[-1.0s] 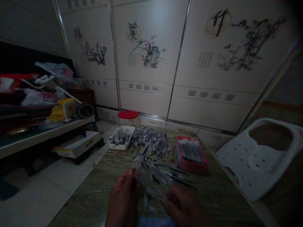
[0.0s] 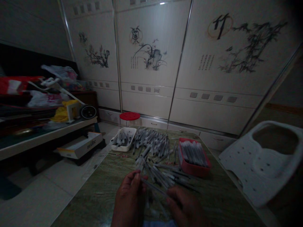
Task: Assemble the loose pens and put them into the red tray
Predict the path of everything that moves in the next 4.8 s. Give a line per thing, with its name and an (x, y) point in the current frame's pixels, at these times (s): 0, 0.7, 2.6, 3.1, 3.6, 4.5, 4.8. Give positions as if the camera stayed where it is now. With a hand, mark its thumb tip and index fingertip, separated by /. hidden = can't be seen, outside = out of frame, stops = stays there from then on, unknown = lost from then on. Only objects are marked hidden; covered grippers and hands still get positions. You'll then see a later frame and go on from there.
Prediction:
translucent gray pen: (154, 189) (159, 189) (201, 151) hidden hidden hidden hidden
clear pen barrel: hidden hidden hidden hidden hidden (154, 187) (152, 202)
left hand: (141, 173)/(139, 173) (145, 176)/(145, 179) unknown
right hand: (168, 199)/(165, 201) (173, 201)/(168, 202) (200, 148)/(201, 151) (199, 153)/(201, 150) (186, 174)/(187, 179) (158, 195)/(161, 201) (159, 194)/(163, 201)

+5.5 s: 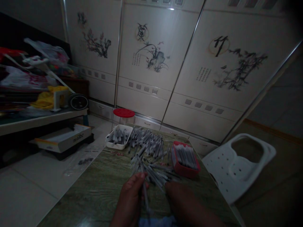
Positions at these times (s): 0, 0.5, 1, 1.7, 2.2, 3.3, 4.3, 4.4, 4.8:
clear pen barrel: (145, 195) (146, 196) (150, 201) (154, 201) (158, 200) (143, 195) (144, 195) (144, 196) (158, 196)
thin black ink refill: hidden hidden (161, 184) (166, 174) (169, 172) hidden hidden hidden hidden
left hand: (145, 174)/(148, 176) (143, 172)/(146, 175) (152, 178)/(153, 184) (157, 186)/(157, 191) (162, 194)/(161, 197) (146, 174)/(147, 177) (145, 173)/(146, 176) (146, 174)/(147, 177) (164, 193)/(162, 198)
right hand: (172, 197)/(165, 196) (166, 200)/(161, 196) (171, 193)/(165, 191) (172, 166)/(171, 169) (176, 158)/(175, 159) (166, 185)/(161, 186) (159, 190)/(156, 194) (160, 191)/(157, 194) (171, 188)/(171, 188)

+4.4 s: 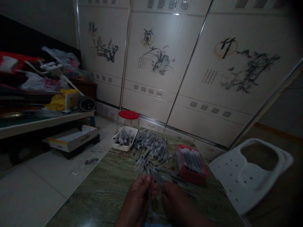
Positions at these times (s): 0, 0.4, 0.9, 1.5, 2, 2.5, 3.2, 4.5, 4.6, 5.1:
clear pen barrel: (150, 199) (165, 200) (179, 207) (181, 211) (181, 211) (184, 216) (182, 216) (182, 214) stops
left hand: (152, 177)/(152, 180) (170, 197)/(169, 202) (178, 213)/(173, 217) (181, 217)/(174, 222) (179, 216)/(173, 221) (183, 222)/outside (183, 222)/(176, 226) (185, 220)/(178, 226) stops
right hand: (166, 195)/(163, 198) (178, 193)/(178, 193) (187, 198)/(183, 198) (188, 207)/(185, 204) (189, 207)/(183, 205) (190, 208)/(191, 216) (183, 202)/(191, 215) (186, 197)/(186, 215) (187, 201)/(183, 213) (188, 198)/(181, 208)

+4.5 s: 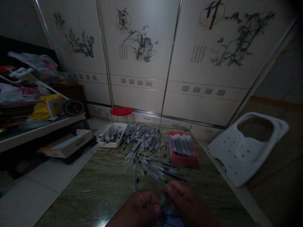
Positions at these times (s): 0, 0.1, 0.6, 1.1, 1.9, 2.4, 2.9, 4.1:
right hand: (166, 185)/(168, 202) (166, 189)/(165, 200) (167, 186)/(164, 196) (162, 187)/(171, 202) (163, 189)/(174, 204) (167, 192)/(166, 201) (164, 190)/(167, 200) (162, 188)/(164, 202)

